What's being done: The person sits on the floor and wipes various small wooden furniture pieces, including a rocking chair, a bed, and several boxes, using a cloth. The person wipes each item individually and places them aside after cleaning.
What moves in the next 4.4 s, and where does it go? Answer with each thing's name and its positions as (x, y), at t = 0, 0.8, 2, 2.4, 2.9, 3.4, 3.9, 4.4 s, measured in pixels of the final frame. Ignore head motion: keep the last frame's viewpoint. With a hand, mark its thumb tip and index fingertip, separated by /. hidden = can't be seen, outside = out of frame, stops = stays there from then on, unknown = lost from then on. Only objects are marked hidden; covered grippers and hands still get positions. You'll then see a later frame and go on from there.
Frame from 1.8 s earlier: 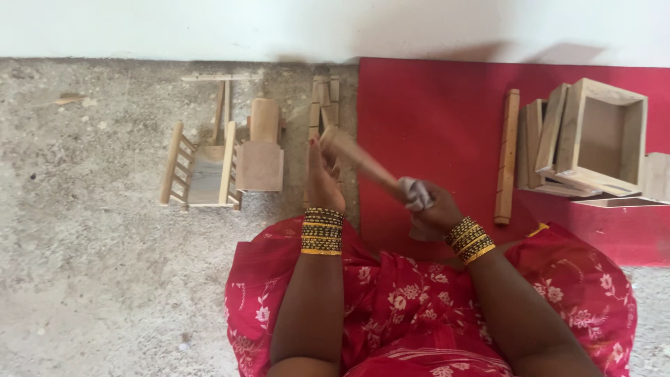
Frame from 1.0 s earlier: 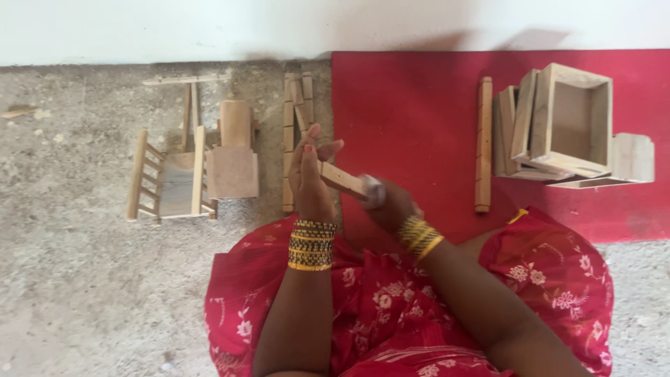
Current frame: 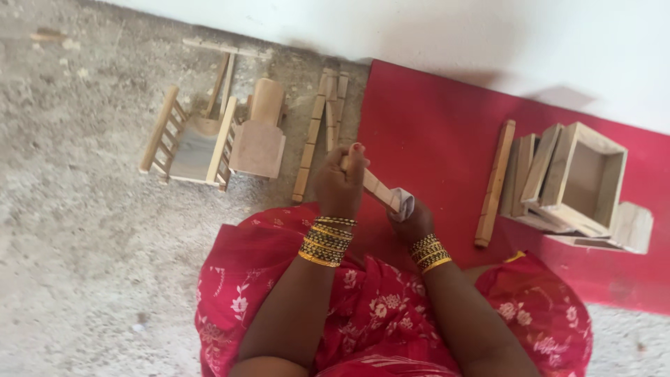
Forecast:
grey-white wiping cloth: (402, 204) (397, 184) (386, 180) (394, 194) (394, 205) (388, 206) (358, 174) (482, 184)
pale notched wooden stick: (377, 188) (379, 166) (371, 175) (374, 182) (375, 185) (364, 187) (344, 133) (307, 116)
orange-brown notched wooden stick: (495, 183) (495, 183) (495, 183) (495, 183) (495, 183) (495, 183) (495, 183) (500, 166)
left hand: (357, 146)/(360, 150) (375, 149)/(389, 150) (357, 153)/(370, 166) (351, 151)/(364, 159) (341, 147)/(359, 145) (318, 148)/(338, 148) (279, 141)/(276, 130) (290, 142)/(294, 130)
right hand: (383, 205)/(390, 192) (372, 186)/(382, 176) (362, 189)/(373, 168) (373, 196)/(383, 181) (376, 207)/(383, 192) (371, 203)/(376, 190) (351, 177)/(355, 177) (478, 195)/(494, 180)

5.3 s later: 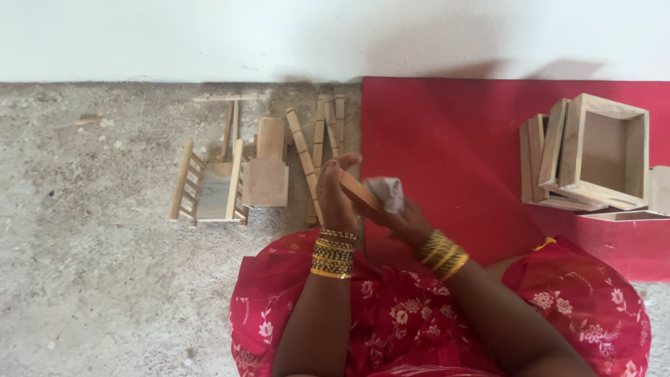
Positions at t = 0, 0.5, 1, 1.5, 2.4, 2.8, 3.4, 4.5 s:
grey-white wiping cloth: (386, 194) (396, 210) (389, 214) (376, 191) (368, 188) (563, 184) (578, 174) (426, 193)
orange-brown notched wooden stick: (361, 193) (368, 199) (366, 196) (359, 181) (310, 147) (308, 147) (313, 163) (313, 163)
shallow wooden box: (607, 151) (607, 151) (607, 151) (607, 151) (607, 151) (605, 149) (581, 130) (423, 219)
left hand: (332, 165)/(350, 157) (329, 161)/(342, 146) (335, 164)/(351, 153) (350, 165)/(367, 152) (293, 174)/(293, 161) (285, 173)/(297, 162) (311, 175)/(327, 171) (370, 188)/(373, 212)
right hand: (383, 203)/(372, 197) (384, 222)/(380, 196) (380, 216)/(384, 196) (367, 199)/(373, 179) (367, 193)/(366, 175) (570, 187)/(585, 169) (578, 172)/(605, 172) (421, 190)/(414, 186)

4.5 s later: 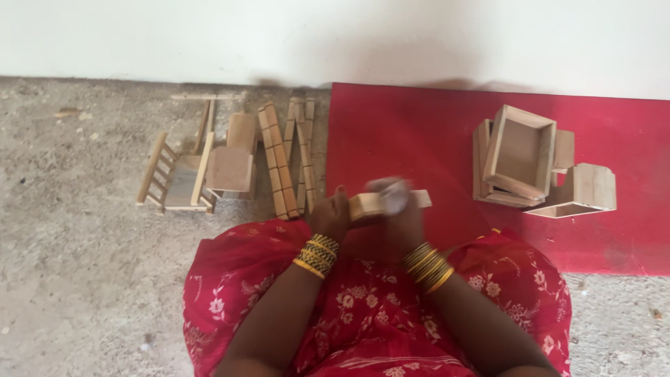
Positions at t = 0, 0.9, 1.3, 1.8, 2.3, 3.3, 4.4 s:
grey-white wiping cloth: (393, 195) (396, 186) (402, 202) (425, 186) (436, 176) (513, 190) (404, 238)
shallow wooden box: (382, 213) (371, 211) (364, 188) (355, 180) (379, 207) (410, 204) (395, 247)
left hand: (341, 189)/(345, 213) (327, 191)/(334, 213) (299, 181)/(317, 178) (298, 185)/(324, 175) (329, 191)/(351, 188) (343, 189)/(369, 200) (369, 217)/(366, 181)
right hand: (388, 191)/(383, 188) (378, 206)/(387, 174) (397, 203)/(401, 195) (400, 186)/(400, 190) (403, 181)/(417, 165) (513, 178)/(494, 176) (403, 248)/(407, 237)

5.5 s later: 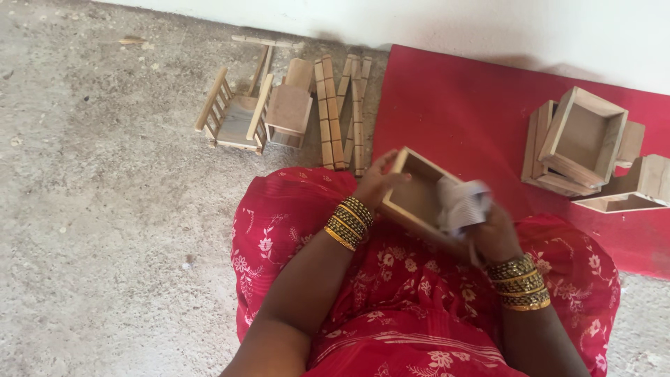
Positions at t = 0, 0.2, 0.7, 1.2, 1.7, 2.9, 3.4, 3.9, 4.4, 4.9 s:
grey-white wiping cloth: (462, 205) (509, 198) (494, 202) (489, 200) (487, 200) (546, 152) (516, 165) (446, 168) (458, 174) (461, 189)
shallow wooden box: (429, 203) (412, 161) (269, 91) (195, 195) (214, 180) stops
shallow wooden box: (584, 136) (584, 136) (584, 136) (584, 136) (584, 136) (583, 133) (460, 181) (421, 178) (428, 183) (423, 168)
left hand: (410, 176)/(398, 150) (376, 154)/(353, 136) (251, 148)/(234, 143) (190, 224)/(165, 235) (207, 204)/(208, 199) (358, 141)/(352, 130) (379, 146)/(385, 149) (391, 162)/(397, 188) (382, 163)/(381, 192) (349, 159)/(369, 157)
right hand: (467, 199)/(460, 198) (516, 192)/(516, 181) (508, 193)/(508, 188) (501, 192)/(501, 184) (497, 192)/(498, 183) (526, 149)/(546, 154) (507, 181)/(520, 164) (421, 185)/(432, 165) (473, 157)/(456, 172) (464, 173)/(450, 173)

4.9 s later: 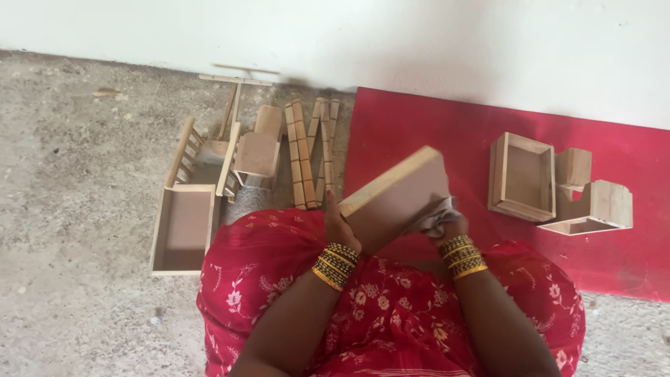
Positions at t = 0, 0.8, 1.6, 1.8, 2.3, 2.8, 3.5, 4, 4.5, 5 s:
grey-white wiping cloth: (438, 217) (391, 216) (447, 182) (456, 221) (467, 212) (422, 226) (423, 251) (411, 227) (470, 223) (466, 221)
shallow wooden box: (396, 201) (409, 188) (398, 220) (415, 219) (408, 227) (408, 230) (413, 235) (410, 240) (378, 204) (136, 219)
left hand: (326, 195)/(346, 191) (347, 197)/(365, 196) (354, 199)/(365, 203) (359, 192)/(370, 201) (373, 221)/(370, 172) (385, 214)/(377, 177) (382, 208)/(380, 183) (380, 227)/(373, 187) (335, 199)/(311, 166) (155, 242)/(100, 260)
right hand: (439, 201)/(426, 202) (378, 230)/(377, 210) (443, 176)/(445, 177) (474, 191)/(459, 191) (454, 201)/(448, 199) (424, 235)/(422, 229) (432, 262)/(423, 256) (408, 233)/(412, 228) (479, 218)/(473, 210) (480, 219)/(486, 208)

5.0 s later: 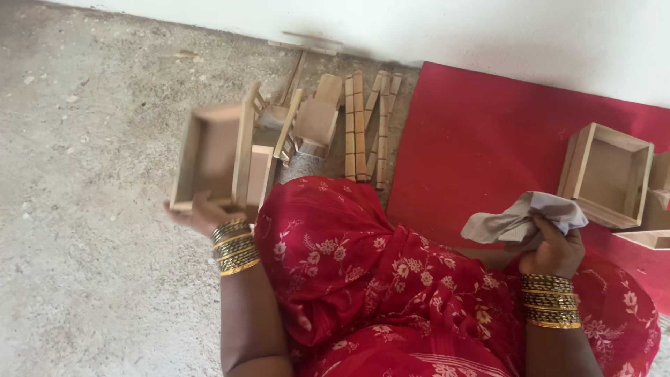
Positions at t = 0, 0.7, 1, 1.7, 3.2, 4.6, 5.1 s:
grey-white wiping cloth: (523, 218) (485, 220) (495, 212) (555, 191) (476, 186) (415, 195) (526, 199)
shallow wooden box: (215, 157) (239, 180) (243, 191) stops
shallow wooden box: (612, 173) (612, 173) (612, 173) (589, 177) (441, 199) (443, 181) (462, 182)
left hand: (216, 195)/(171, 204) (206, 218)/(200, 193) (208, 186)/(188, 171) (370, 180)/(369, 175) (405, 173)/(401, 204) (376, 173)/(403, 169) (396, 161)/(412, 178)
right hand: (541, 217)/(551, 207) (494, 217)/(506, 208) (514, 212)/(521, 204) (524, 193)/(558, 185) (466, 185)/(476, 177) (416, 210)/(432, 189) (531, 177)/(528, 165)

